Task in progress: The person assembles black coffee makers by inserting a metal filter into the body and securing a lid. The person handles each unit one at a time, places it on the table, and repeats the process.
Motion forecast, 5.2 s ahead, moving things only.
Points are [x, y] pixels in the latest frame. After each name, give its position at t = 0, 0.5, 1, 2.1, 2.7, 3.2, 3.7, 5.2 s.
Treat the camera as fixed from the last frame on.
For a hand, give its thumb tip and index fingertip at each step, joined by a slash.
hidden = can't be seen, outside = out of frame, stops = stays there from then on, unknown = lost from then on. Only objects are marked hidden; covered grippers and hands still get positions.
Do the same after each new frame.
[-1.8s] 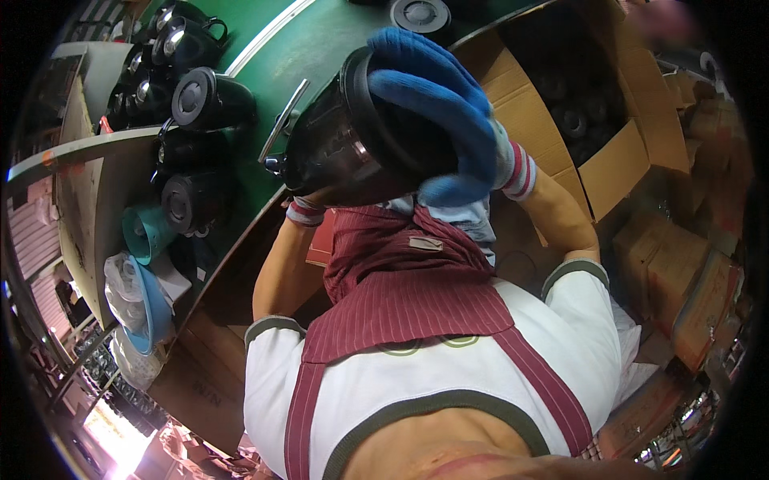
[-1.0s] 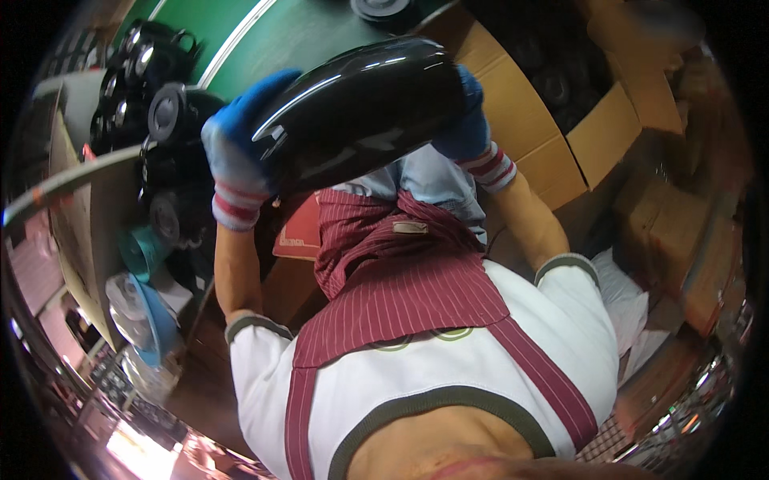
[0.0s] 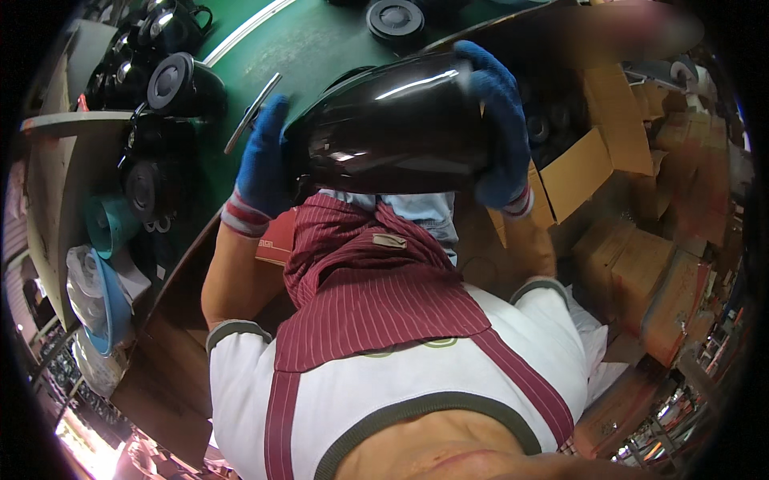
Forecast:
black coffee pot body: [384, 130] [346, 72] outside outside hidden hidden hidden hidden
round black lid: [481, 120] [438, 73] hidden hidden hidden hidden hidden hidden
black coffee pot body: [177, 29] [177, 29] [177, 29] [282, 15] [288, 108] [295, 118] [299, 125] [309, 109]
round black lid: [395, 19] [395, 19] [395, 19] [395, 19] [395, 19] [371, 11] [357, 83] [391, 67]
left hand: [283, 127]/[328, 96] [252, 63]/[265, 40] outside [245, 49]/[265, 18] [299, 135]/[296, 109] [291, 133]/[293, 113] [259, 119]/[266, 102] [276, 120]/[274, 92]
right hand: [492, 180]/[487, 70] [433, 119]/[433, 33] [418, 61]/[390, 51] [300, 50]/[284, 16] [340, 102]/[330, 78] [378, 38]/outside [368, 146]/[351, 32] [439, 84]/[410, 23]

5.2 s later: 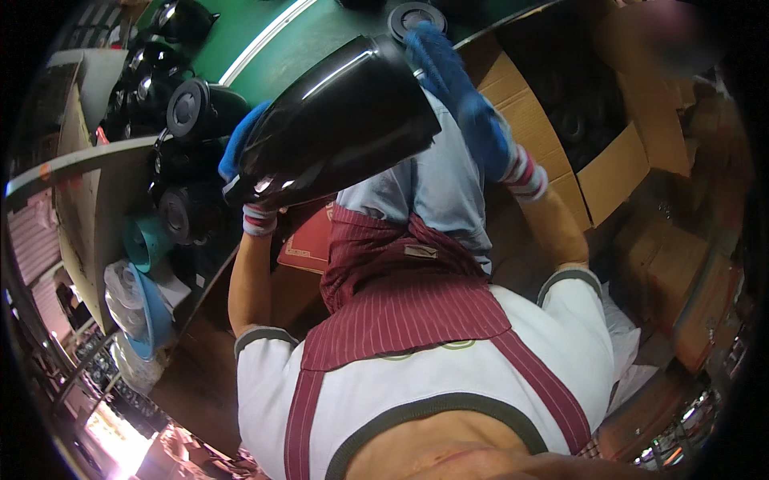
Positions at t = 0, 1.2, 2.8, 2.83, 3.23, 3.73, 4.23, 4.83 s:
black coffee pot body: [334, 126] [322, 127] [366, 157] [367, 156] [348, 148] [339, 174] [340, 169] [296, 87]
round black lid: [411, 86] [375, 81] [472, 128] [473, 130] [431, 131] [402, 197] [416, 168] [431, 45]
left hand: [299, 150]/[292, 122] [292, 164]/[277, 127] [305, 162]/[301, 126] [306, 157]/[301, 121] [306, 165]/[302, 131] [351, 179]/[349, 138] [248, 163]/[301, 122] [207, 96]/[187, 56]
right hand: [461, 111]/[425, 37] [401, 122]/[379, 40] [475, 149]/[445, 79] [467, 146]/[447, 83] [459, 121]/[421, 76] [398, 247]/[379, 119] [431, 228]/[415, 106] [393, 90]/[413, 39]

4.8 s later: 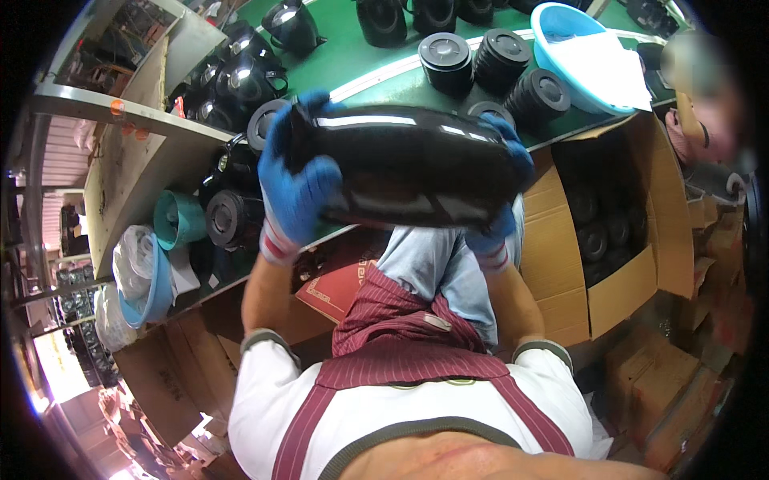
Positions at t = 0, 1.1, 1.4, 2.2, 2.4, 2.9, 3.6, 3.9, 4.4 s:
black coffee pot body: [396, 166] [386, 21] hidden hidden hidden hidden hidden hidden hidden
black coffee pot body: [292, 26] [296, 24] [323, 22] [380, 204] [373, 193] [389, 193] [401, 235] [422, 240] [411, 238]
round black lid: [490, 115] [490, 115] [490, 115] [490, 115] [489, 122] [442, 175] [467, 222] [488, 228] [488, 226]
left hand: [331, 145]/[312, 89] [299, 29]/[289, 19] [322, 52]/[329, 32] [345, 200]/[349, 176] [356, 208]/[362, 187] [355, 206]/[360, 186] [348, 219]/[347, 190] [367, 221]/[360, 190] [364, 225]/[357, 193]
right hand: [465, 190]/[495, 152] [377, 57]/[373, 67] [365, 65]/[356, 16] [443, 193]/[434, 186] [480, 138]/[481, 94] [445, 220]/[441, 124] [476, 230]/[468, 192] [497, 253]/[490, 173] [485, 250]/[483, 173]

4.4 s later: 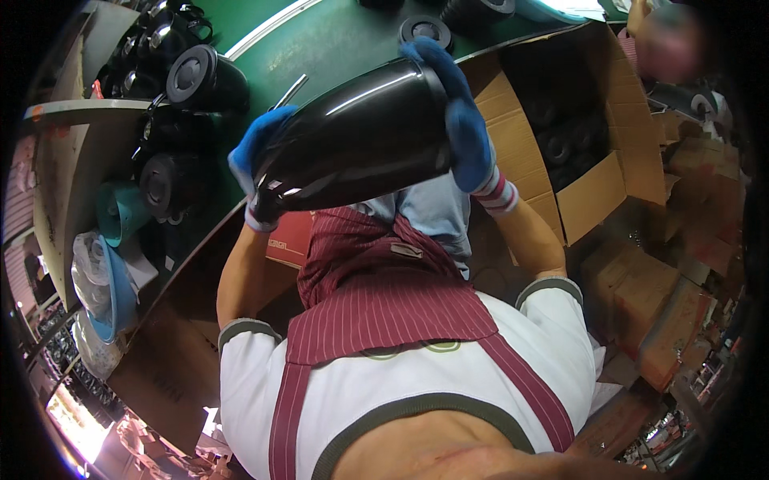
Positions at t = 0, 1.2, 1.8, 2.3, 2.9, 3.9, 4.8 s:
black coffee pot body: [351, 138] [327, 133] [341, 133] [374, 152] [456, 149] [402, 205] [396, 223]
round black lid: [439, 114] [374, 104] [431, 112] [478, 152] hidden [405, 178] [405, 205]
metal T-handle wrench: [288, 95] [288, 95] [288, 95] [288, 95] [288, 95] [284, 103] [406, 154]
left hand: [299, 147]/[285, 115] [292, 148]/[292, 118] [273, 137]/[279, 103] [313, 144]/[319, 117] [430, 193]/[438, 102] [295, 119]/[274, 97] [408, 189]/[378, 147]
right hand: [440, 140]/[423, 62] [397, 169]/[369, 49] [444, 127]/[428, 55] [491, 157]/[472, 93] [491, 151]/[480, 120] [412, 186]/[397, 135] [417, 99]/[393, 96]

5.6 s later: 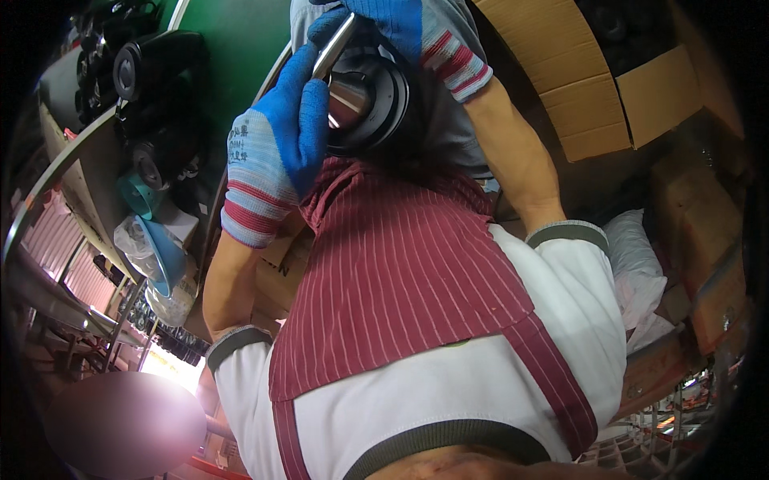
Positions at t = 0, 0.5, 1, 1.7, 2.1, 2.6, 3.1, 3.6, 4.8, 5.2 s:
black coffee pot body: [379, 120] [379, 120] [379, 120] [379, 120] [379, 120] [379, 120] [379, 120] [379, 120] [397, 127] [400, 153]
round black lid: [364, 103] [364, 103] [364, 103] [364, 103] [364, 103] [364, 103] [364, 103] [364, 103] [376, 100] [384, 135]
metal T-handle wrench: [339, 66] [347, 52] [356, 78] [340, 101] [341, 84] [346, 92] [347, 92] [364, 93] [216, 28] [220, 37]
left hand: [319, 89]/[307, 47] [358, 106]/[312, 61] [360, 102]/[327, 71] [340, 62]/[341, 73] outside/[361, 23] outside/[368, 15] outside/[389, 12] [450, 11]/[431, 29] [237, 33]/[223, 34] [261, 80]/[248, 60]
right hand: outside/[315, 3] outside/[304, 5] outside/[344, 7] [440, 183]/[434, 176] [429, 186]/[442, 178] [404, 195]/[431, 195] [391, 213]/[413, 207] [390, 227]/[385, 220] [403, 74]/[414, 31] [400, 133]/[424, 67]

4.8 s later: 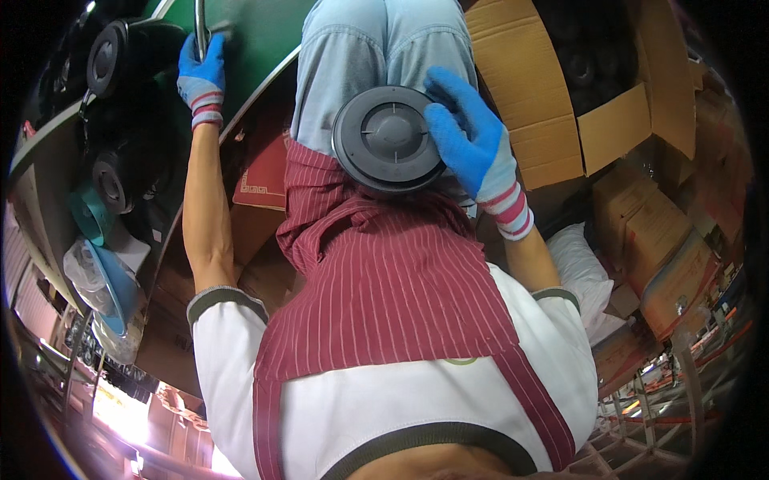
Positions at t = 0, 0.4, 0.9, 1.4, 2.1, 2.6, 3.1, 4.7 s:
black coffee pot body: [390, 162] [391, 188] [426, 225] [434, 216] [396, 150] [402, 158] [402, 158] [408, 182]
round black lid: [390, 138] [394, 173] [418, 194] [420, 192] [397, 121] [414, 135] [414, 135] [420, 164]
metal T-handle wrench: [201, 30] [220, 38] [220, 38] [219, 40] [217, 41] [414, 83] [447, 105] [207, 56]
left hand: [222, 40]/[203, 38] [259, 98]/[243, 73] [409, 219]/[366, 151] [406, 199]/[380, 142] [239, 32]/[201, 41] [369, 107]/[386, 52] [431, 103]/[425, 77] [218, 46]/[199, 50]
right hand: [427, 117]/[435, 74] [421, 174]/[444, 111] [425, 203]/[421, 131] [416, 175]/[412, 140] [437, 43]/[428, 21] [560, 67]/[499, 22] [532, 81]/[502, 85] [324, 142]/[360, 136]

